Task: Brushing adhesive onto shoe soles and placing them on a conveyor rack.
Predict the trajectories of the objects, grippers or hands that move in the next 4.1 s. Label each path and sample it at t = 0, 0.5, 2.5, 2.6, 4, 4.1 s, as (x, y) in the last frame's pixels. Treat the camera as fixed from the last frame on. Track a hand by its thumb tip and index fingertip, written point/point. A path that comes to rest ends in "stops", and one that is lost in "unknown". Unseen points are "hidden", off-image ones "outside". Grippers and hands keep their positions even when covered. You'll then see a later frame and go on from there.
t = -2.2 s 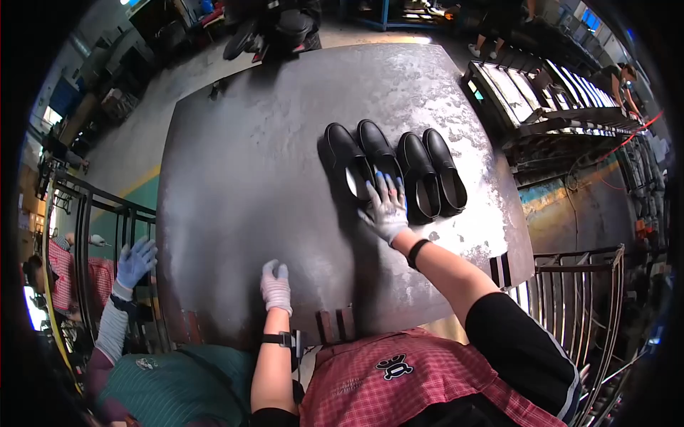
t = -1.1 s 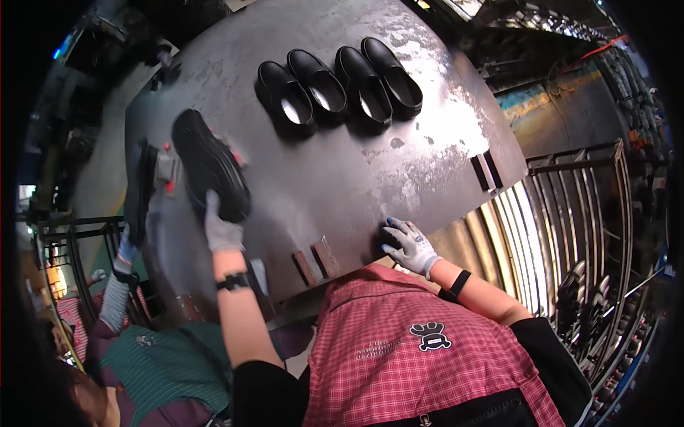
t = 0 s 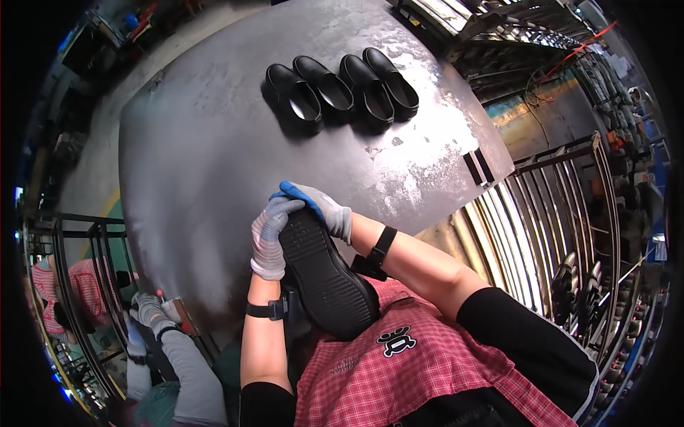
black loafer upper: (367, 92) (367, 92) (360, 90) (368, 95) (429, 162) (429, 162)
black loafer upper: (391, 82) (391, 82) (376, 88) (385, 98) (417, 111) (419, 109)
black shoe with rubber sole: (324, 272) (360, 301) (420, 124) (420, 124) hidden hidden
metal shoe last: hidden hidden (458, 89) (469, 89) (468, 143) (473, 141)
left hand: (285, 217)/(302, 208) (278, 227)/(293, 216) (399, 124)/(378, 119) (402, 136)/(382, 134) (426, 124)/(408, 126) (428, 119)/(408, 120)
right hand: (286, 192)/(275, 199) (292, 214)/(284, 205) (472, 127)/(477, 101) (481, 124)/(482, 106) (485, 193)/(485, 184) (490, 189)/(490, 182)

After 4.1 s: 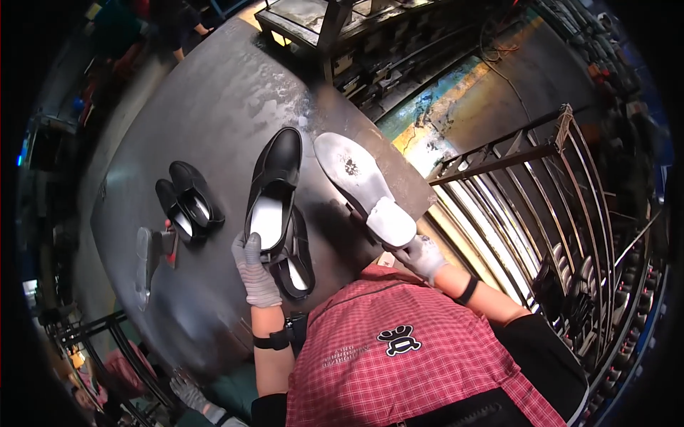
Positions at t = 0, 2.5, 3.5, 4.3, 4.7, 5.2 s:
black loafer upper: (294, 256) (294, 256) (294, 230) (291, 175) (287, 158) (281, 157)
black loafer upper: (273, 192) (234, 60) stops
metal shoe last: (147, 264) (213, 246) (322, 154) (359, 197) (375, 203) (360, 186)
left hand: (252, 237)/(248, 228) (221, 248)/(237, 230) (281, 273)/(278, 263) (269, 211)/(263, 206) (265, 191)/(256, 191) (266, 195)/(252, 193)
right hand: (390, 249)/(395, 234) (255, 251)/(216, 230) (351, 203)/(346, 158) (388, 247)/(391, 223) (391, 243)/(391, 228) (398, 244)/(391, 223)

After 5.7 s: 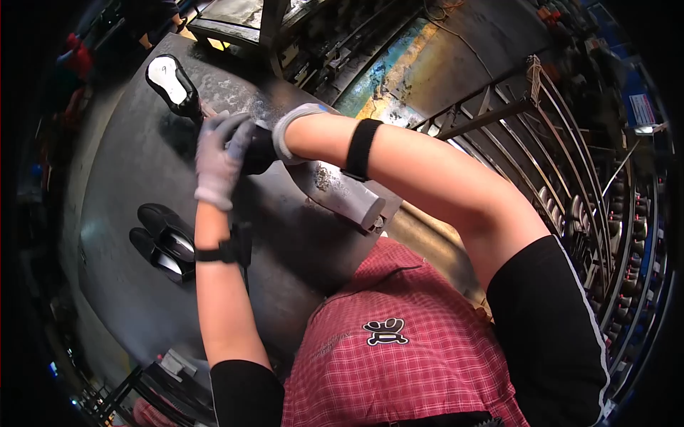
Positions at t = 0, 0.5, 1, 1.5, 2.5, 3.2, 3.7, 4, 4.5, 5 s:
black loafer upper: (156, 254) (156, 254) (156, 254) (193, 273) (227, 288) stops
black loafer upper: (171, 231) (171, 231) (171, 231) (213, 252) (252, 276) (264, 274) (261, 225) (251, 188) (248, 150) (330, 171)
black loafer upper: (251, 147) (324, 190) (332, 197) (242, 159) (146, 123) stops
metal shoe last: hidden hidden hidden (142, 309) (190, 234) (339, 195) (339, 188) (325, 189) (338, 199) (338, 199)
left hand: (250, 125)/(247, 120) (406, 203)/(389, 198) (298, 223)/(284, 209) (265, 288)/(252, 291) (197, 233)/(210, 211) (272, 314)/(273, 315) (257, 261)/(264, 252) (252, 232)/(242, 229) (251, 130)/(241, 120) (329, 154)/(329, 157)
right hand: (298, 164)/(296, 155) (380, 231)/(381, 215) (404, 202)/(390, 192) (310, 189)/(275, 159) (231, 231)/(199, 214) (385, 252)/(401, 194) (383, 229)/(381, 223) (379, 235)/(373, 213) (290, 163)/(287, 154) (370, 200)/(368, 177)

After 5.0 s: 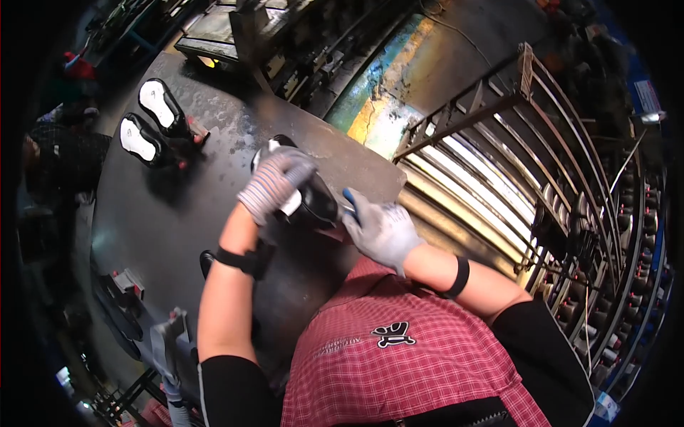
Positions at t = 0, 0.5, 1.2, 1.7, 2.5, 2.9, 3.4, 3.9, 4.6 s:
black loafer upper: (297, 187) (273, 189) (286, 183) (281, 185) (236, 151) (261, 172) (312, 193) (310, 202) (275, 181)
metal shoe last: (169, 344) (169, 344) (169, 344) (169, 344) (169, 344) (169, 344) (169, 344) (169, 344) (159, 305)
left hand: (307, 165)/(310, 167) (265, 138)/(269, 141) (349, 185)/(340, 188) (332, 189)/(329, 186) (244, 94)/(261, 117) (283, 107)/(293, 130) (400, 202)/(381, 210) (398, 210)/(382, 207) (153, 328)/(158, 315)
right hand: (348, 210)/(348, 186) (323, 234)/(317, 197) (377, 248)/(380, 204) (371, 250)/(364, 215) (270, 171)/(282, 164) (302, 185)/(318, 183) (395, 245)/(391, 222) (378, 220)/(383, 206) (332, 225)/(327, 168)

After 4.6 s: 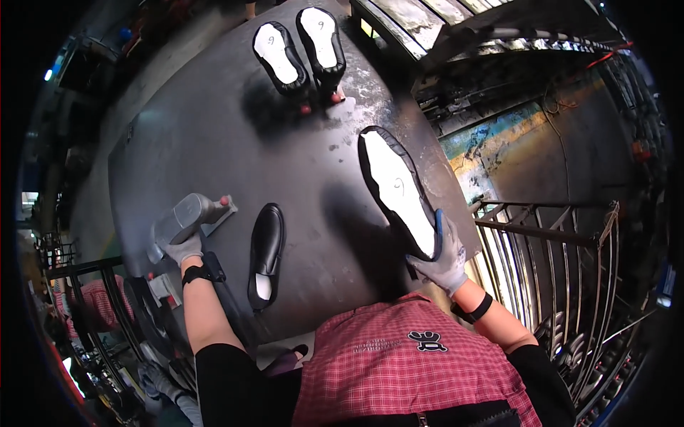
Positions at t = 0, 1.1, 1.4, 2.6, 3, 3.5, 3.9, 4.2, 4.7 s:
black loafer upper: (266, 254) (276, 251) (302, 244) (368, 139) (425, 208) (423, 221) (420, 207) (331, 158) (231, 85)
black loafer upper: (399, 192) (206, 103) stops
metal shoe last: (184, 222) (418, 189) (426, 224) (431, 230) hidden hidden hidden hidden hidden
left hand: (158, 237)/(169, 226) (259, 291)/(253, 291) (268, 278)/(270, 271) (394, 144)/(380, 109) (467, 237)/(450, 235) (466, 264)/(471, 244) (410, 181)/(405, 173) (297, 148)/(304, 139) (162, 214)/(173, 200)
right hand: (413, 256)/(444, 209) (425, 254)/(438, 204) (427, 291)/(472, 259) (403, 165)/(402, 155) (445, 286)/(457, 265) (452, 262)/(448, 248) (419, 275)/(434, 244) (363, 217)/(357, 180) (254, 154)/(258, 105)

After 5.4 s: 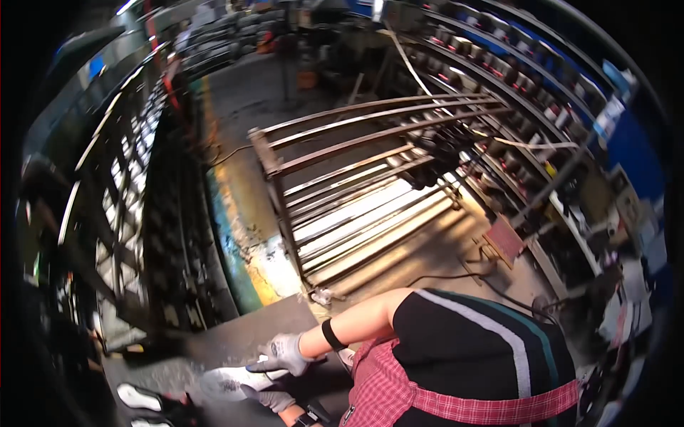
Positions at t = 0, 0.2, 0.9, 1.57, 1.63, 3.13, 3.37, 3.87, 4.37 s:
metal shoe last: (244, 380) (270, 362) (277, 353) (284, 344) (284, 344) (282, 354) (278, 355) (295, 366) hidden
black loafer upper: hidden hidden (420, 154) (381, 191) (381, 219) outside stops
black loafer upper: hidden hidden (435, 144) (404, 181) (403, 201) outside stops
black loafer upper: hidden hidden (447, 135) (431, 164) (424, 174) outside stops
black loafer upper: hidden hidden (461, 132) (441, 162) (435, 174) (297, 402) (271, 416) (224, 413) (263, 370)
left hand: (270, 362)/(277, 344) (307, 355)/(313, 342) (433, 213)/(425, 203) (421, 199)/(413, 209) (424, 226)/(417, 237) (334, 397)/(337, 388) outside (237, 408)/(218, 421) (289, 335)/(286, 337)
right hand: (291, 371)/(249, 366) (318, 362)/(275, 350) (465, 163)/(464, 147) (442, 205)/(443, 196) (443, 223)/(442, 213) (341, 342)/(326, 335) (334, 347)/(326, 340) (253, 386)/(249, 382) (332, 331)/(320, 317)

